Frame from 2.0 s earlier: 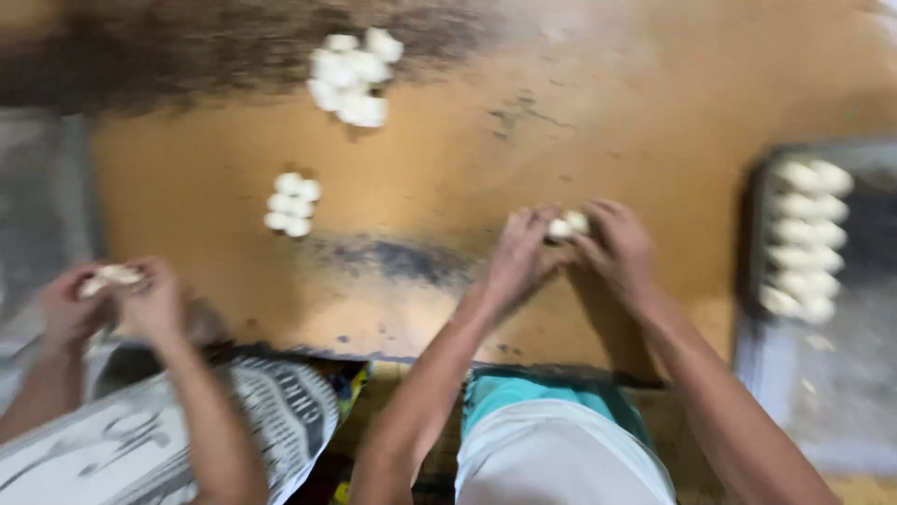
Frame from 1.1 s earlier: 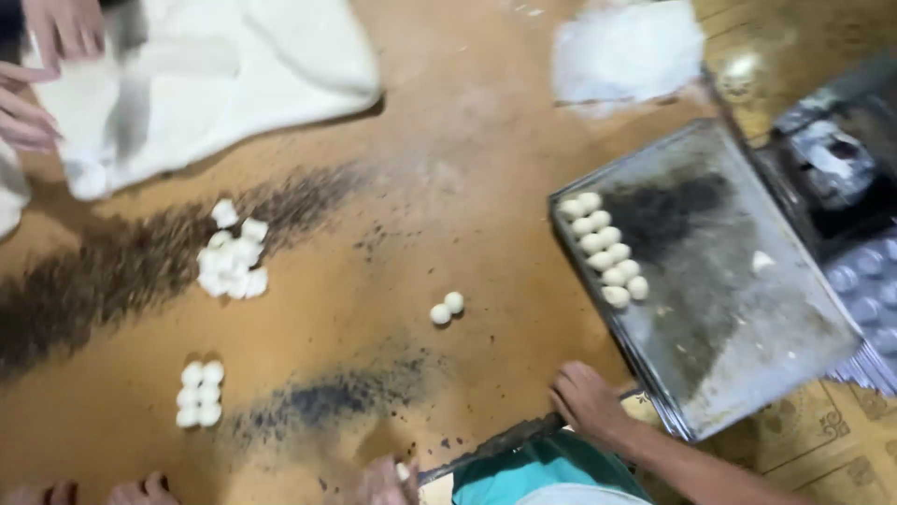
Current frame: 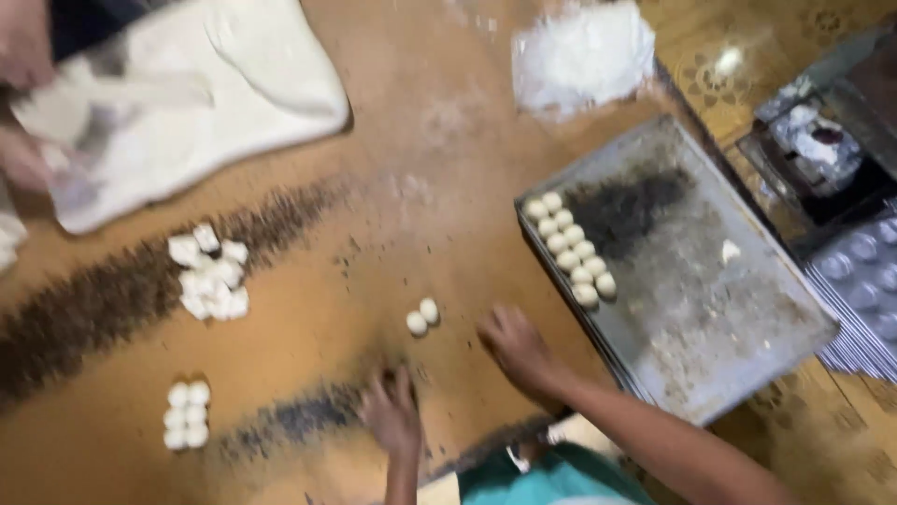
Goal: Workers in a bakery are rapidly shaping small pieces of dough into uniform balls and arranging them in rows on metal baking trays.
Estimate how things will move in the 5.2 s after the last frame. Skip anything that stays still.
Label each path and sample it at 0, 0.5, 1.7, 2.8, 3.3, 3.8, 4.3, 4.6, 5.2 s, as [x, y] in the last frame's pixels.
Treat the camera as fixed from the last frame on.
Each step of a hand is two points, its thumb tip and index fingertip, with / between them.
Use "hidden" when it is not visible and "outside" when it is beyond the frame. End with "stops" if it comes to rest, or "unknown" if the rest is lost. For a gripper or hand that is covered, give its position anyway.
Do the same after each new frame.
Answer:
dough piece: hidden hidden hidden [397, 379] [397, 379] [397, 379] [397, 379] [397, 378] [335, 357]
left hand: [401, 378]/[382, 368] [379, 362]/[365, 351] [230, 302]/[207, 315] [374, 414]/[366, 401] [355, 358]/[328, 357] [360, 357]/[352, 359] [441, 358]/[421, 350] [409, 381]/[387, 371] [337, 355]/[317, 335]
right hand: [493, 339]/[489, 334] [487, 314]/[486, 314] [462, 330]/[459, 310] [524, 368]/[508, 357] [478, 313]/[481, 319] [469, 317]/[467, 325] [453, 348]/[448, 331] [481, 344]/[475, 325] [456, 370]/[453, 353]

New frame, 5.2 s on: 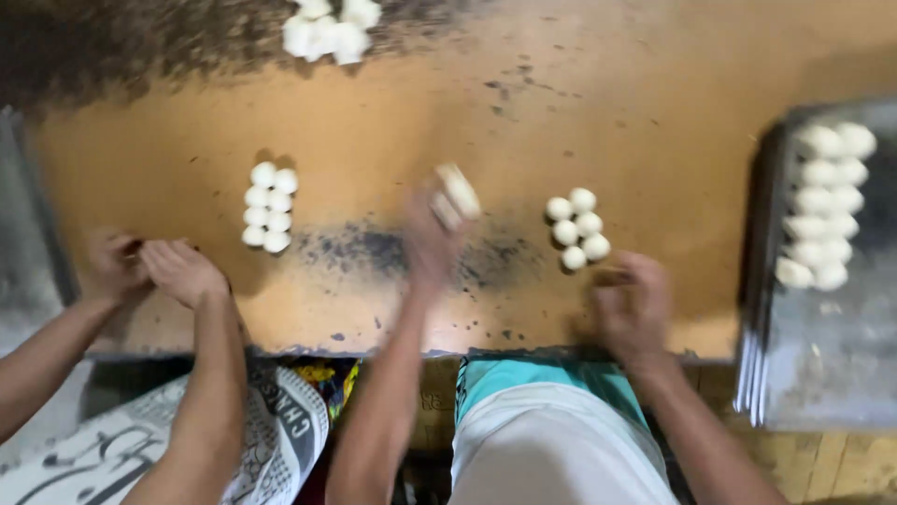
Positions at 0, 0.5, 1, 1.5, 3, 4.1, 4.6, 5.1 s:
dough piece: [448, 208] hidden hidden hidden [582, 281] stops
dough ball: [458, 187] hidden hidden hidden [606, 272] stops
left hand: [459, 212]/[448, 181] [506, 284]/[494, 259] [517, 254]/[495, 232] [509, 248]/[495, 230] [468, 224]/[441, 212] [488, 335]/[480, 315] [511, 287]/[496, 261] [507, 247]/[479, 231]
right hand: [594, 291]/[601, 273] [661, 293]/[662, 289] [647, 282]/[647, 277] [654, 260]/[663, 267] [640, 282]/[647, 258] [650, 346]/[657, 340] [660, 301]/[661, 295] [667, 252]/[663, 261]

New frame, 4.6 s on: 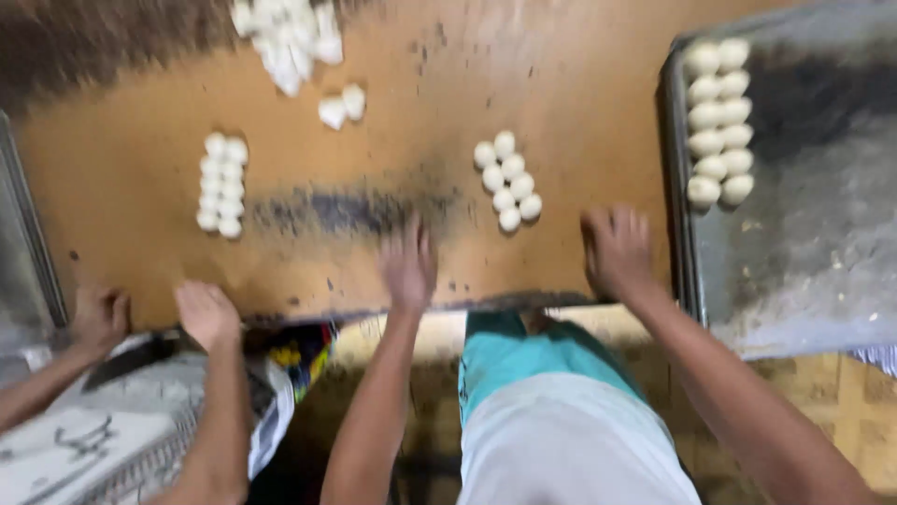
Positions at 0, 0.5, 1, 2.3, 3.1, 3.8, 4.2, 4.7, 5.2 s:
dough piece: [332, 111] [332, 111] [332, 111] [332, 111] [428, 280] hidden hidden hidden [407, 186]
dough piece: [353, 101] [353, 101] [353, 101] [353, 101] hidden hidden hidden hidden [567, 165]
left hand: [436, 222]/[419, 196] [435, 188]/[409, 177] [448, 191]/[424, 172] [531, 243]/[493, 206] [448, 277]/[427, 255] [438, 172]/[406, 150] [438, 159]/[410, 141] [439, 177]/[421, 162] [418, 200]/[425, 185]
right hand: [584, 228]/[582, 221] [576, 172]/[572, 179] [571, 163]/[569, 168] [532, 235]/[537, 214] [564, 261]/[567, 252] [575, 164]/[567, 162] [555, 148]/[553, 150] [545, 155]/[545, 163] [565, 184]/[560, 176]

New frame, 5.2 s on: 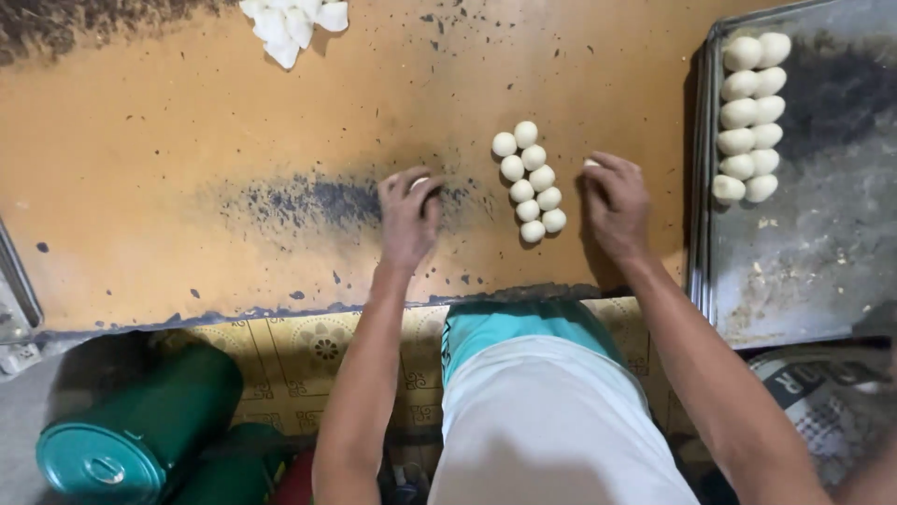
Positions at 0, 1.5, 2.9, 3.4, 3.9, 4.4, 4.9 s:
dough ball: [505, 143] [541, 137] [795, 48] stops
dough ball: [526, 133] [557, 130] [822, 40] stops
dough ball: [512, 168] [545, 165] hidden hidden [794, 80] stops
dough ball: [534, 157] [559, 159] hidden hidden [823, 71] stops
dough ball: [521, 191] [551, 185] hidden hidden [792, 109] stops
dough ball: [542, 178] [564, 177] hidden hidden [821, 97] stops
dough piece: [527, 210] [562, 202] hidden hidden [791, 135] stops
dough ball: [549, 198] [574, 192] hidden hidden [819, 123] stops
dough piece: [419, 182] [573, 239] hidden hidden [784, 187] stops
dough piece: [591, 164] [592, 232] hidden hidden [811, 175] stops
left hand: [432, 198]/[440, 183] [583, 214]/[547, 138] [523, 142]/[506, 102] [300, 117]/[296, 121] [439, 226]/[433, 195] [461, 191]/[447, 164] [477, 169]/[445, 151]
right hand: [586, 182]/[583, 174] [589, 199]/[574, 128] [670, 124]/[670, 95] [497, 126]/[498, 88] [576, 240]/[582, 234] [575, 190]/[575, 182] [559, 170]/[561, 165]

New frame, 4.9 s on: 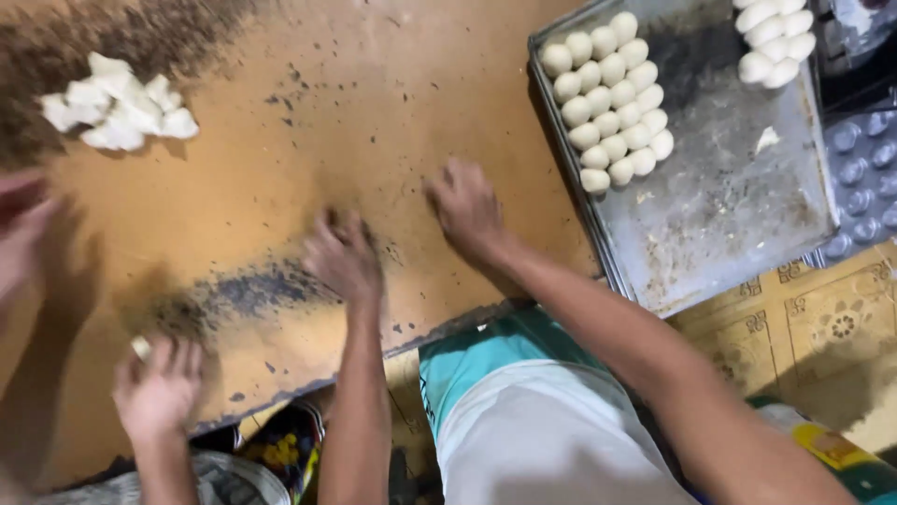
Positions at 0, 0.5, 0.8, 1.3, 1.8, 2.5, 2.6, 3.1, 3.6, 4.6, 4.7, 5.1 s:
dough ball: hidden hidden hidden hidden hidden [373, 353] hidden hidden hidden hidden [334, 256] [406, 238]
dough ball: hidden hidden hidden hidden hidden hidden hidden hidden hidden [472, 183] [483, 199] [426, 228]
left hand: [362, 223]/[327, 216] [338, 211]/[324, 206] [348, 178]/[334, 174] [391, 227]/[380, 207] [109, 106]/[97, 105] [379, 340]/[357, 328] [355, 316]/[336, 297] [348, 249]/[319, 235] [360, 243]/[325, 228] [343, 258]/[336, 239] [345, 268]/[327, 245] [353, 251]/[319, 235]
right hand: [435, 205]/[436, 200] [442, 191]/[455, 196] [421, 164]/[419, 159] [403, 217]/[396, 199] [442, 188]/[436, 159] [490, 283]/[494, 275] [510, 266]/[517, 260] [468, 207]/[463, 203] [450, 206]/[451, 202] [468, 201]/[462, 196] [478, 209]/[473, 199] [432, 237]/[438, 213]

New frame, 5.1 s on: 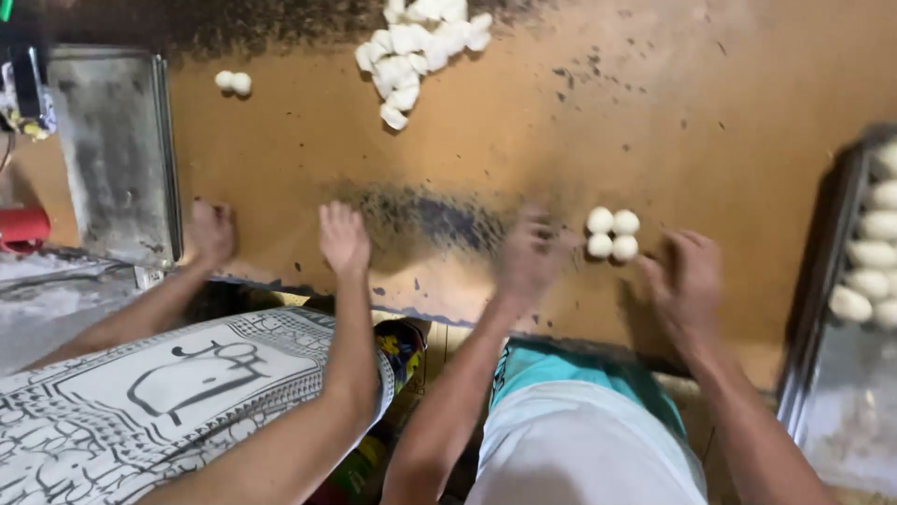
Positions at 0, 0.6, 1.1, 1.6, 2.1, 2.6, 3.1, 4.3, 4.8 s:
dough piece: hidden hidden hidden hidden hidden hidden hidden [382, 110] [565, 318]
left hand: [571, 236]/[547, 206] [564, 281]/[569, 259] [548, 264]/[527, 236] [555, 270]/[533, 246] [542, 216]/[523, 196] [564, 177]/[546, 155] [577, 186]/[564, 185] [256, 195]/[253, 199] [571, 325]/[568, 316]
right hand: [640, 261]/[661, 242] [567, 289]/[575, 278] [674, 284]/[676, 270] [672, 295]/[672, 299] [718, 244]/[720, 244] [705, 187]/[704, 188] [687, 201]/[686, 204] [679, 260]/[693, 235] [587, 312]/[586, 292]

